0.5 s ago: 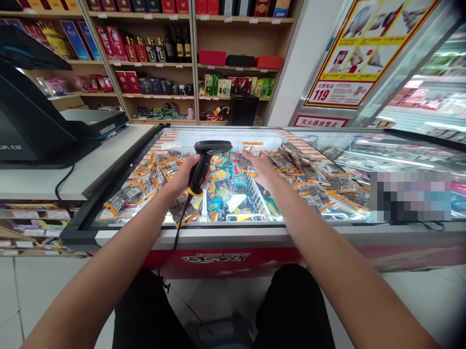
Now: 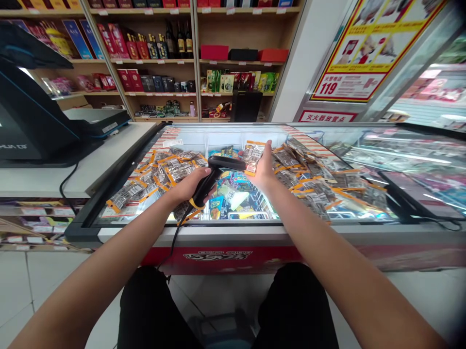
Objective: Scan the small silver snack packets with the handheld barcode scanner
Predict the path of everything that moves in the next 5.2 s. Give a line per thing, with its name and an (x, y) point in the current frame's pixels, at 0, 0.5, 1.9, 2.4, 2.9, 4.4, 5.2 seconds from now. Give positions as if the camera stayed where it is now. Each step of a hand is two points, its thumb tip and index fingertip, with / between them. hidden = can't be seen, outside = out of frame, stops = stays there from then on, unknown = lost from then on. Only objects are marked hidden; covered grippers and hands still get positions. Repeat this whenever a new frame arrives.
black handheld barcode scanner: (213, 176) (192, 156) (193, 156) (211, 179) (209, 179) (199, 161) (211, 175)
silver snack packet with orange edges: (254, 156) (234, 173) (212, 176) hidden hidden hidden hidden
silver snack packet with orange edges: hidden (267, 162) (245, 170) (254, 161) (251, 164) (224, 166) hidden
silver snack packet with orange edges: hidden hidden hidden hidden hidden (269, 163) (254, 157)
left hand: (216, 168)/(212, 186) (187, 139)/(199, 157) (188, 139)/(199, 157) (217, 175)/(207, 185) (215, 177)/(207, 185) (200, 149)/(199, 169) (213, 167)/(210, 184)
right hand: (260, 133)/(239, 148) (232, 162)/(239, 154) (242, 170)/(244, 165) (243, 164)/(250, 153) (242, 167)/(248, 154) (227, 174)/(232, 163) (261, 134)/(243, 144)

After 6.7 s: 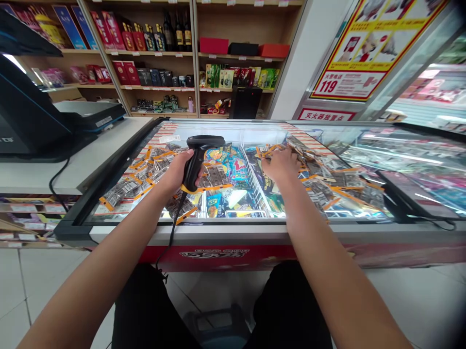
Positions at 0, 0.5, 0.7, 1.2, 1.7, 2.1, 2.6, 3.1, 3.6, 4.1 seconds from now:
black handheld barcode scanner: (197, 158) (198, 158) (200, 162) (207, 170) (205, 167) (198, 159) (198, 159) (199, 160) (209, 172) (202, 165)
silver snack packet with orange edges: (269, 153) (249, 161) (249, 154) (248, 149) (233, 165) (218, 172) (218, 172) (218, 172) hidden hidden
silver snack packet with orange edges: hidden hidden hidden hidden (270, 154) (264, 154) (243, 166) (251, 156) (250, 152) (234, 173)
left hand: (196, 143)/(198, 164) (196, 143)/(200, 165) (201, 151)/(202, 171) (213, 163)/(207, 180) (207, 158)/(205, 173) (196, 144)/(200, 167) (196, 144)/(200, 166) (199, 148)/(201, 168) (211, 167)/(206, 179) (202, 156)/(206, 169)
right hand: (262, 158)/(269, 157) (244, 168)/(250, 163) (245, 154)/(250, 152) (241, 150)/(250, 151) (234, 157)/(238, 153) (258, 161)/(258, 154) (240, 167)/(242, 161) (249, 155)/(254, 154) (244, 153)/(256, 153) (260, 156)/(259, 155)

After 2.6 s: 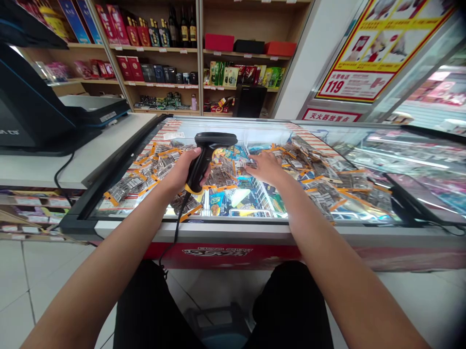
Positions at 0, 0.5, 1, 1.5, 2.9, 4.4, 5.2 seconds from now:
black handheld barcode scanner: (205, 156) (207, 157) (217, 169) (210, 162) (217, 170) (212, 164) (214, 165)
silver snack packet with orange edges: (250, 165) (260, 154) (260, 150) (243, 171) (243, 171) hidden hidden
silver snack packet with orange edges: hidden hidden hidden hidden (263, 150) (246, 171) (246, 171)
silver snack packet with orange edges: hidden hidden hidden hidden hidden (289, 155) (261, 167)
left hand: (205, 141)/(207, 163) (208, 144)/(209, 165) (220, 164)/(213, 176) (211, 153)/(214, 166) (219, 164)/(213, 176) (214, 158)/(212, 171) (216, 154)/(213, 178)
right hand: (245, 166)/(247, 159) (255, 153)/(261, 152) (250, 151)/(263, 151) (267, 155)/(265, 154) (250, 152)/(257, 147) (294, 122)/(287, 147) (266, 154)/(261, 143)

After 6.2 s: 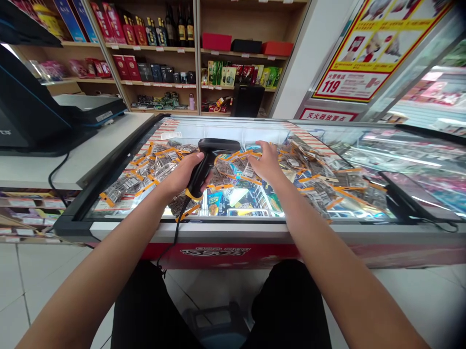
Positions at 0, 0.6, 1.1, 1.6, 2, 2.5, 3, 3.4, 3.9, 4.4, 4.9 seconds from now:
black handheld barcode scanner: (208, 162) (208, 159) (198, 152) (200, 153) (202, 154) (202, 155) (208, 164) (212, 167) (205, 158) stops
silver snack packet with orange edges: (244, 167) (222, 167) (221, 156) (221, 156) (221, 156) (221, 156) hidden hidden hidden hidden hidden
silver snack packet with orange edges: hidden hidden hidden (255, 152) (243, 159) (253, 157) (255, 146) (254, 144) (241, 157) (234, 165) (234, 165)
left hand: (209, 151)/(209, 169) (208, 149)/(208, 171) (197, 136)/(202, 160) (200, 138)/(203, 161) (201, 138)/(203, 162) (203, 144)/(205, 162) (210, 157)/(206, 172) (215, 166)/(206, 175) (206, 153)/(203, 165) stops
right hand: (248, 157)/(253, 145) (223, 165)/(225, 155) (233, 136)/(226, 137) (254, 153)/(255, 151) (234, 162)/(249, 155) (250, 152)/(251, 155) (248, 151)/(252, 137) (246, 150)/(247, 126) (235, 152)/(240, 138) (261, 157)/(266, 156) (263, 161)/(268, 152)

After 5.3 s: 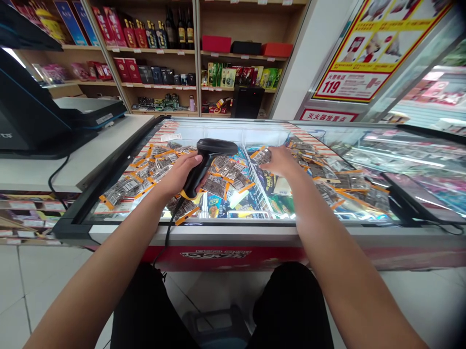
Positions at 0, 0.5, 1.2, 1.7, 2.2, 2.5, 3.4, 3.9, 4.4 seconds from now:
black handheld barcode scanner: (205, 162) (214, 176) (212, 170) (188, 148) (193, 151) (196, 152) (212, 166) (207, 160) (207, 162)
silver snack packet with orange edges: (261, 156) (246, 157) (245, 158) (223, 159) (223, 159) (223, 159) hidden hidden hidden
silver snack packet with orange edges: hidden hidden hidden hidden (259, 158) (261, 159) (257, 140) (231, 162) (227, 165)
left hand: (206, 156)/(204, 166) (216, 176)/(203, 185) (215, 171)/(206, 179) (185, 136)/(194, 152) (192, 141)/(195, 157) (195, 142)/(195, 158) (215, 166)/(208, 179) (208, 157)/(203, 168) (210, 159)/(203, 169)
right hand: (259, 166)/(264, 154) (249, 163)/(237, 149) (246, 163)/(235, 148) (250, 159)/(254, 154) (253, 165)/(252, 151) (253, 168)/(260, 164) (252, 137)/(258, 137) (227, 150)/(232, 152) (265, 156)/(276, 154)

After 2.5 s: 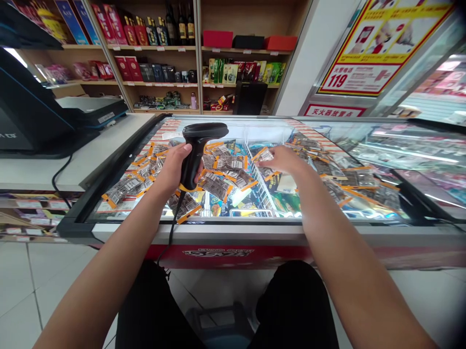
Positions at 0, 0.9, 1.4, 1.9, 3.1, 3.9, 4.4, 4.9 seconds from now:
black handheld barcode scanner: (197, 149) (213, 164) (208, 158) (208, 160) (214, 167) (204, 157) (207, 159) (210, 161)
silver snack packet with orange edges: (264, 156) (260, 136) (233, 160) (229, 163) hidden hidden hidden hidden
silver snack packet with orange edges: hidden hidden hidden (286, 149) (255, 142) (245, 158) (245, 158) hidden
silver snack packet with orange edges: hidden hidden hidden hidden hidden hidden (279, 153) (272, 130)
left hand: (195, 139)/(196, 156) (216, 164)/(209, 177) (208, 154)/(204, 166) (211, 156)/(205, 167) (216, 171)/(210, 179) (205, 154)/(201, 165) (208, 157)/(202, 167) (211, 160)/(206, 170)
right hand: (256, 165)/(263, 161) (254, 133)/(260, 134) (228, 147)/(233, 150) (267, 153)/(279, 150) (256, 129)/(269, 140) (264, 151)/(266, 147) (266, 159)/(275, 155) (261, 131)/(265, 130)

